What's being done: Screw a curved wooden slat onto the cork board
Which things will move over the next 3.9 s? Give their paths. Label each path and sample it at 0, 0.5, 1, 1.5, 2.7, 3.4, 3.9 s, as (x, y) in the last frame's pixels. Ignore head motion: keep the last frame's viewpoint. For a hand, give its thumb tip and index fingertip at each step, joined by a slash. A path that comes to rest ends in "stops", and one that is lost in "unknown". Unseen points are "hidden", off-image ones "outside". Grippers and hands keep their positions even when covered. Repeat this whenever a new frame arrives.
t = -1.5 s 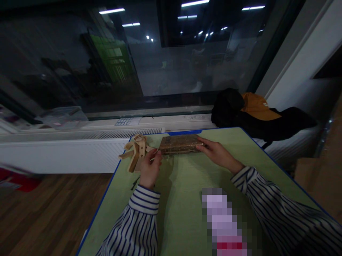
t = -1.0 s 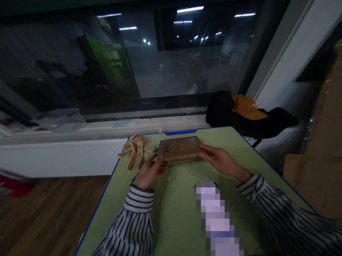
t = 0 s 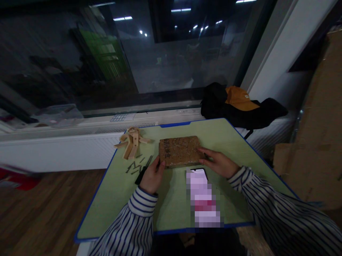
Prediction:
curved wooden slat with two holes: (135, 142) (135, 142) (135, 142) (135, 142) (135, 142) (138, 137) (154, 138)
left hand: (165, 161)/(164, 155) (165, 164)/(165, 159) (162, 168)/(159, 159) (142, 171)/(142, 166) (133, 155)/(132, 158) (133, 150)/(130, 147) (148, 154)/(145, 148)
right hand: (200, 160)/(196, 152) (199, 162)/(195, 154) (199, 163)/(195, 152) (200, 160)/(196, 150) (148, 139)/(148, 135) (146, 126)/(145, 122) (161, 125)/(160, 120)

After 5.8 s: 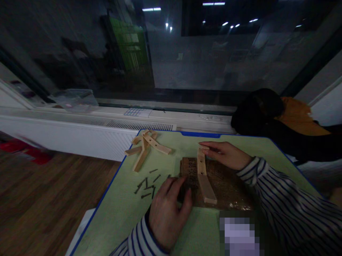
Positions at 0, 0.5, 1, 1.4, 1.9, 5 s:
curved wooden slat with two holes: (203, 176) (199, 177) (195, 177) (194, 182) (193, 181) (192, 178)
left hand: (186, 191)/(188, 178) (212, 216)/(198, 189) (202, 207)/(198, 195) (204, 213)/(197, 197) (193, 211)/(193, 193) unknown
right hand: (204, 151)/(197, 144) (198, 151)/(192, 145) (197, 154)/(191, 147) (195, 157)/(187, 151) (195, 156)/(187, 150) (200, 158)/(188, 154)

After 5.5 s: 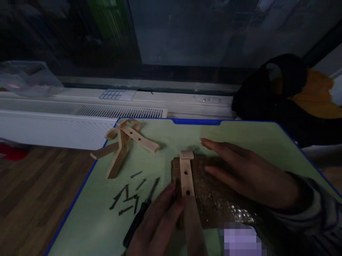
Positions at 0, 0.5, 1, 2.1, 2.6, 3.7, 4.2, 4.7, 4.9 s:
brown cork board: (212, 191) (209, 179) (207, 165) (211, 168) (210, 166) (215, 175) (217, 172) stops
curved wooden slat with two holes: (189, 193) (191, 194) (209, 188) (208, 184) (206, 181) (227, 198) (229, 203) (232, 201) (230, 207)
right hand: (212, 171)/(203, 144) (239, 201)/(222, 176) (248, 179)/(235, 160) (264, 236)/(245, 210) (260, 242)/(239, 221) (243, 218)/(228, 180) (247, 219)/(234, 188) unknown

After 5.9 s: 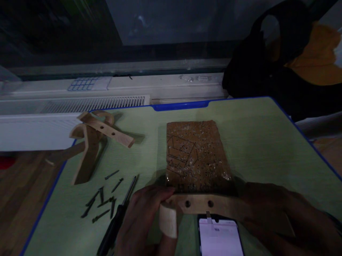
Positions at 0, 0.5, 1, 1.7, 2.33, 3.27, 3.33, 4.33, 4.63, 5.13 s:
curved wooden slat with two holes: (215, 204) (216, 210) (215, 212) (214, 203) (213, 193) (216, 192) stops
left hand: (170, 212)/(172, 194) (169, 216)/(173, 204) (169, 210)/(170, 197) (167, 209)/(168, 190) (165, 206)/(163, 185) (168, 203)/(167, 187) (168, 203)/(168, 186) (168, 204)/(167, 186) (168, 205)/(168, 187) (169, 205)/(169, 189)
right hand: (247, 219)/(243, 199) (255, 231)/(245, 212) (258, 229)/(252, 211) (251, 217)/(245, 199) (246, 205)/(242, 176) unknown

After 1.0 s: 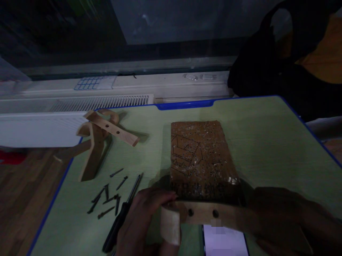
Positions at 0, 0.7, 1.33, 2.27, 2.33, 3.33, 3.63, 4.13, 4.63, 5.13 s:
curved wooden slat with two holes: (220, 214) (219, 204) (218, 194) (221, 193) stops
left hand: (173, 210)/(174, 197) (171, 209)/(172, 189) (169, 206)/(167, 185) (172, 203)/(171, 186) (172, 202)/(172, 186) (172, 204)/(171, 186) (172, 205)/(172, 187) (173, 205)/(172, 189) (173, 205)/(170, 186) (173, 205)/(170, 185)
right hand: (265, 233)/(259, 215) (258, 221)/(252, 201) (252, 208)/(249, 178) unknown

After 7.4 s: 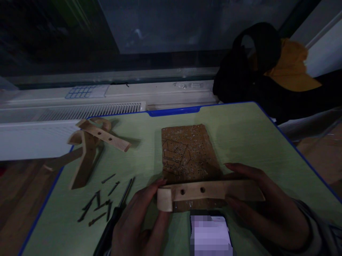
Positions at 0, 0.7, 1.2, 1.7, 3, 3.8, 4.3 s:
left hand: (162, 203)/(160, 185) (164, 203)/(161, 185) (162, 204)/(161, 187) (162, 205)/(161, 189) (162, 205)/(159, 185) (162, 211)/(153, 184) (167, 200)/(161, 176)
right hand: (232, 194)/(228, 166) (231, 195)/(230, 162) (232, 195)/(228, 164) (232, 196)/(227, 166) (232, 196)/(234, 157) (243, 195)/(241, 168) (239, 195)/(236, 172)

